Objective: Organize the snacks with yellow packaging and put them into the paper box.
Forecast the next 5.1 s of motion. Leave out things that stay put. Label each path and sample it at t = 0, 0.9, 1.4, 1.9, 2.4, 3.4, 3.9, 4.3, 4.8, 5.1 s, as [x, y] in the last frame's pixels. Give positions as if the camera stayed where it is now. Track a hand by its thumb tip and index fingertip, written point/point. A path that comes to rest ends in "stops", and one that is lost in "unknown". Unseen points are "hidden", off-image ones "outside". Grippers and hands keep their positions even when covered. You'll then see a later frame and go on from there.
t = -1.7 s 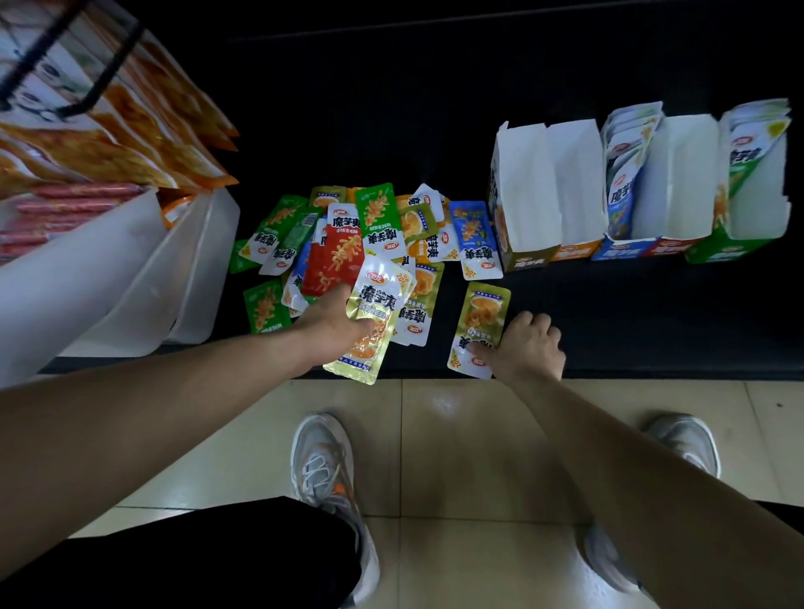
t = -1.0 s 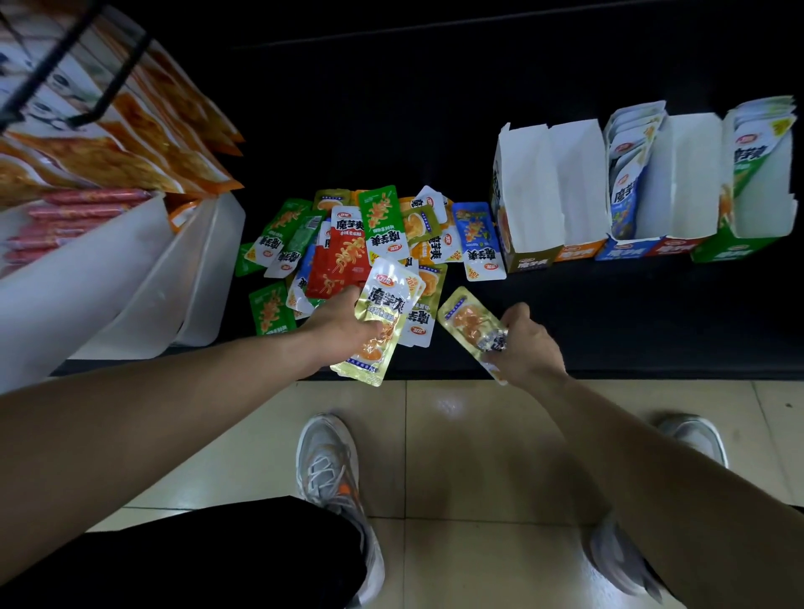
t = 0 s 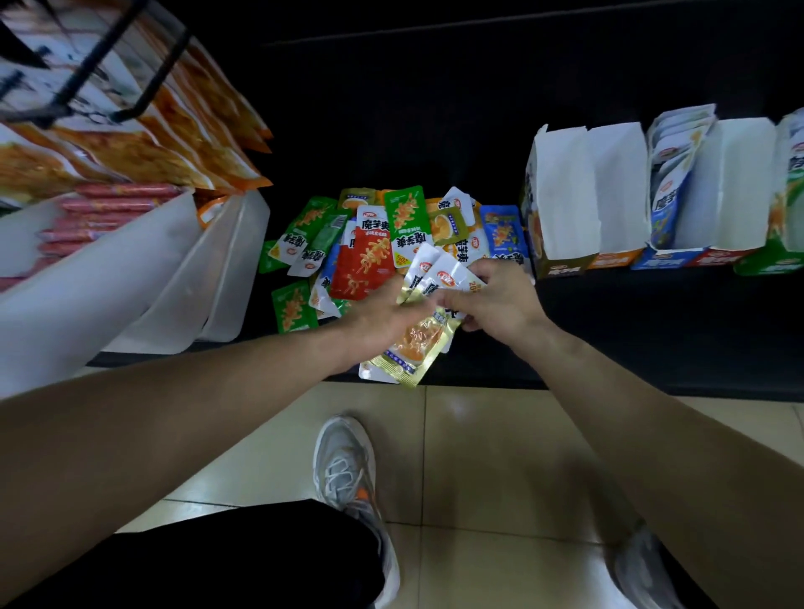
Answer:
stack of yellow snack packets: [415, 329] [376, 321] [383, 326] [376, 319] [375, 321] [381, 325] [353, 323] [369, 329] [447, 284] [595, 352]
yellow snack packet: hidden [478, 344] [472, 329] [373, 317] [374, 320] hidden hidden hidden hidden hidden
yellow snack packet: hidden [427, 313] [427, 313] [427, 320] [484, 354] [404, 324] [353, 322] [369, 327] [449, 282] [605, 352]
yellow snack packet: hidden hidden hidden hidden [423, 311] [434, 313] [438, 314] [485, 357] [544, 278] [773, 380]
left hand: [433, 301]/[402, 269] [380, 313]/[359, 285] [387, 319]/[370, 299] [376, 295]/[349, 284] [379, 303]/[365, 291] [385, 290]/[375, 286] [355, 302]/[344, 302] [373, 308]/[360, 304] [474, 245]/[434, 229] [786, 326]/[577, 216]
right hand: [430, 296]/[449, 295] [474, 358]/[490, 312] [476, 326]/[480, 315] [423, 308]/[420, 301] [472, 364]/[484, 327] [415, 325]/[423, 331] [440, 359]/[431, 321] [474, 371]/[487, 323] [539, 287]/[525, 245] [747, 396]/[705, 283]

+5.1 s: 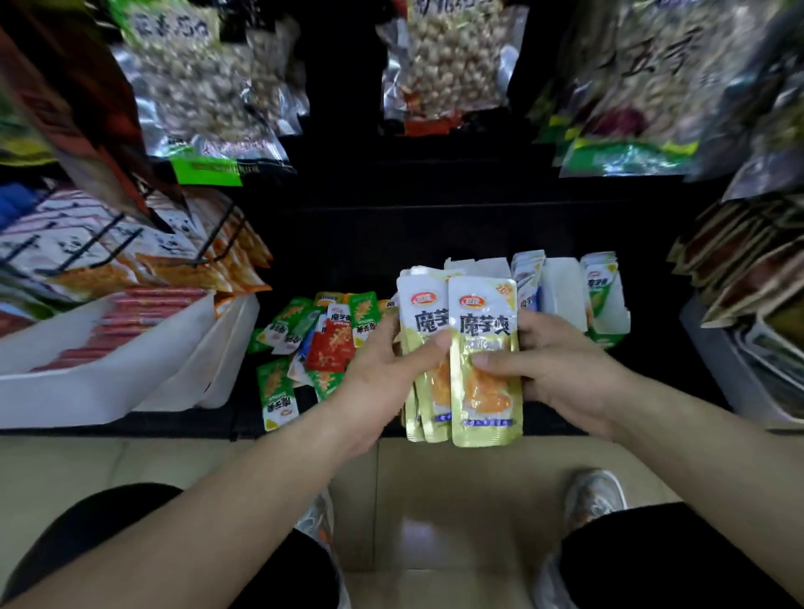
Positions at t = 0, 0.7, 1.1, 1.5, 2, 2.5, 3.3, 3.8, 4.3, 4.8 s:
stack of yellow snack packets: [430, 354] [455, 332] [457, 323] [461, 327] [464, 323] [466, 324] [484, 329] [545, 340] [513, 321] [462, 286]
yellow snack packet: [485, 360] [487, 334] [496, 326] [497, 332] [498, 327] [497, 324] [495, 329] [547, 340] [514, 321] [464, 290]
left hand: [458, 333]/[430, 307] [469, 328]/[444, 300] [460, 310]/[413, 280] [469, 310]/[418, 285] [459, 303]/[426, 295] [446, 305]/[434, 297] [462, 312]/[464, 307] [562, 350]/[566, 332] [536, 333]/[517, 309] [483, 292]/[463, 279]
right hand: [470, 362]/[463, 329] [475, 335]/[474, 311] [483, 327]/[489, 306] [484, 335]/[486, 306] [488, 330]/[497, 297] [485, 328]/[488, 303] [491, 330]/[484, 302] [555, 335]/[544, 312] [634, 370]/[633, 366] [601, 345]/[601, 336]

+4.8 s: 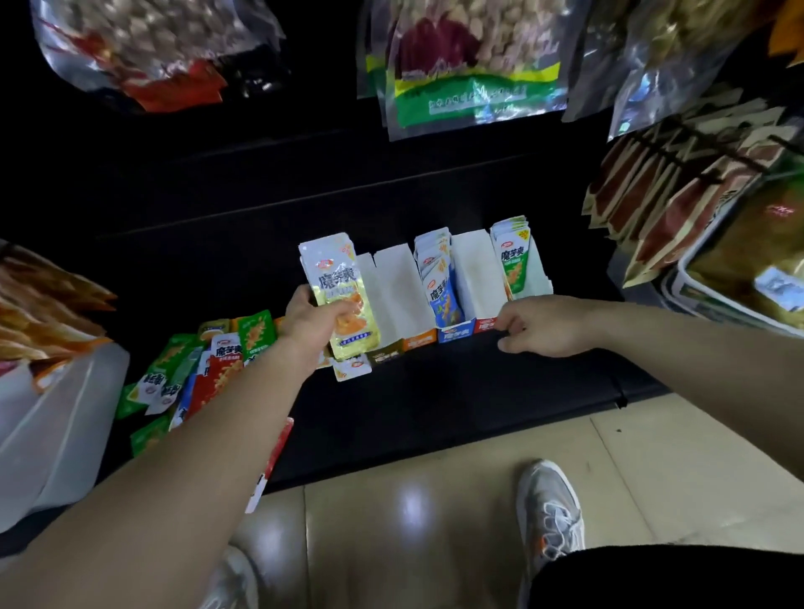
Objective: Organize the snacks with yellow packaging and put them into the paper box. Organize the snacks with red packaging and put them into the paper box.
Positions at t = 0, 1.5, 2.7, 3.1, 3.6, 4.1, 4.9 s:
stack of yellow snack packets: [339, 296] [357, 301] [348, 311] stops
yellow snack packet: [342, 301] [358, 306] [345, 311] stops
red snack packet: [273, 462] hidden [225, 467] [238, 451] [162, 440] [156, 442] [163, 430]
red snack packet: [217, 372] [217, 372] [217, 372] [217, 372] [217, 372] [248, 402] [230, 394]
left hand: [357, 302]/[334, 290] [363, 298]/[341, 266] [195, 483]/[194, 463] [213, 466]/[205, 453] [179, 443]/[177, 433] [170, 440]/[169, 436] [181, 428]/[185, 427]
right hand: [496, 341]/[499, 328] [384, 369]/[375, 345] [263, 466]/[245, 437] [268, 459]/[271, 422] [206, 408]/[207, 407] [246, 426]/[257, 390] [236, 397]/[231, 399]

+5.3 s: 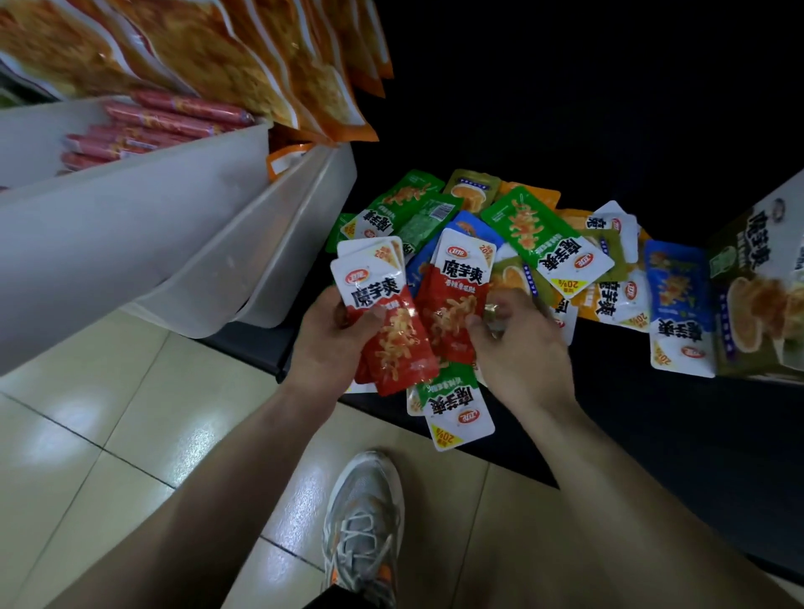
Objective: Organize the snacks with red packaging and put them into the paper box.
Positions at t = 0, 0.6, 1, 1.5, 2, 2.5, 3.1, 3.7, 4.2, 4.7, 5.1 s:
red snack packet: [374, 314] [374, 318] [386, 322] [362, 325] [362, 327] [394, 334] [749, 232] hidden outside outside outside
red snack packet: [455, 295] [488, 297] [396, 326] [373, 330] [373, 331] hidden hidden hidden hidden hidden hidden
red snack packet: hidden [440, 310] [440, 310] [452, 288] [471, 290] [396, 339] [675, 237] outside outside outside outside
left hand: [381, 309]/[377, 294] [378, 313]/[369, 297] [390, 303]/[382, 295] [364, 310]/[351, 292] [363, 310]/[350, 294] [399, 322]/[391, 296] [752, 184]/[694, 143] outside outside outside outside
right hand: [462, 313]/[485, 302] [495, 312]/[506, 307] [399, 344]/[423, 350] [421, 325]/[478, 295] [485, 303]/[487, 308] [405, 357]/[428, 356] outside outside outside outside outside

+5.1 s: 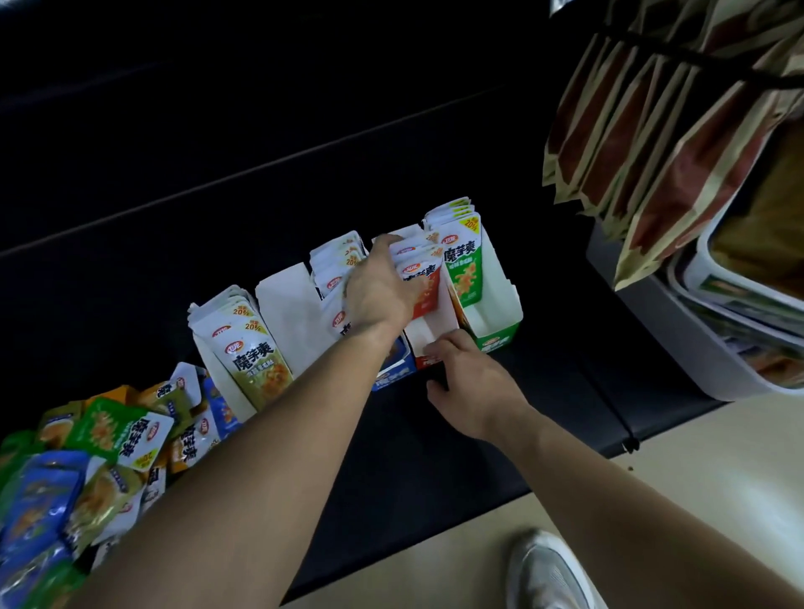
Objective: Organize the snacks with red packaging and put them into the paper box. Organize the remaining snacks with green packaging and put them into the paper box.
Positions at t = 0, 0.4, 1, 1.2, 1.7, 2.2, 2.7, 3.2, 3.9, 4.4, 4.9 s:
green snack packet: [121, 434] [121, 434] [121, 434] [121, 434] [121, 434] [121, 434] [121, 434] [121, 434] [121, 434] [100, 433] [152, 444]
left hand: [424, 273]/[397, 239] [384, 262]/[366, 224] [215, 410]/[207, 373] [92, 521]/[83, 471] outside outside outside outside outside outside outside
right hand: [432, 379]/[427, 348] [426, 379]/[426, 342] [322, 394]/[327, 336] [263, 492]/[273, 424] outside/[133, 561] outside/[79, 594] outside outside outside [48, 493]/[81, 450] [133, 488]/[143, 444]

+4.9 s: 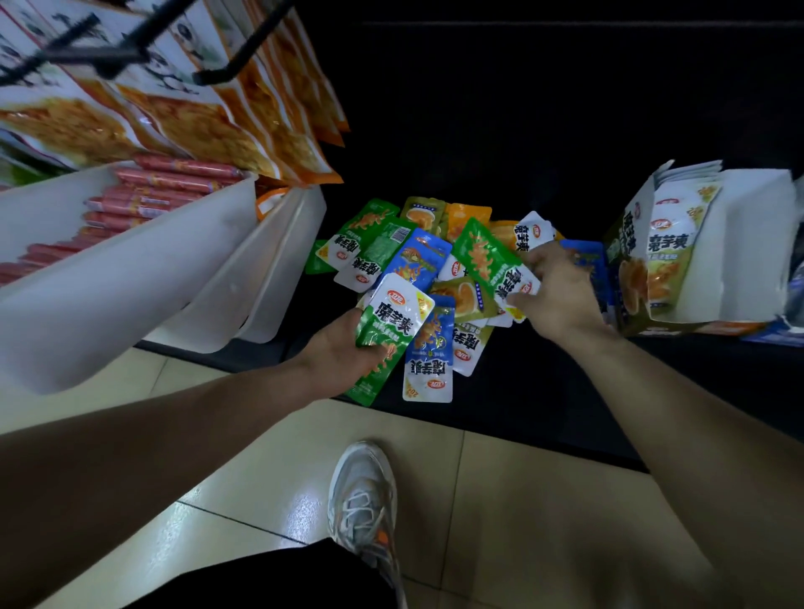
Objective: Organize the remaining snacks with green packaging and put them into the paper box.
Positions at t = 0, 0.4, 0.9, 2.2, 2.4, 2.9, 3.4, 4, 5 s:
green snack packet: [386, 339] [391, 305] [351, 321] [332, 311] [345, 294] [344, 315] [314, 336] [308, 339] [321, 329]
green snack packet: [387, 339] [390, 305] hidden hidden hidden hidden hidden hidden hidden
green snack packet: [496, 267] [485, 309] [350, 320] [330, 311] [343, 294] hidden hidden hidden hidden
green snack packet: [376, 252] hidden hidden [400, 223] [408, 239] [337, 310] [306, 329] [298, 334] [305, 331]
green snack packet: [357, 234] [357, 234] [357, 234] [357, 234] [357, 234] [357, 234] [357, 248] [361, 321] [362, 302]
left hand: [388, 344]/[381, 330] [384, 314]/[385, 287] [344, 328]/[334, 322] [334, 309]/[330, 308] [344, 294]/[342, 289] [352, 308]/[338, 293] [320, 328]/[306, 314] [308, 338]/[293, 322] [320, 326]/[315, 317]
right hand: [507, 297]/[527, 265] [490, 277]/[491, 279] [348, 267]/[371, 256] [413, 204]/[413, 211] [418, 209]/[414, 221] [368, 267]/[365, 279] [359, 291]/[339, 257] [356, 342]/[348, 300] [360, 303]/[374, 284]

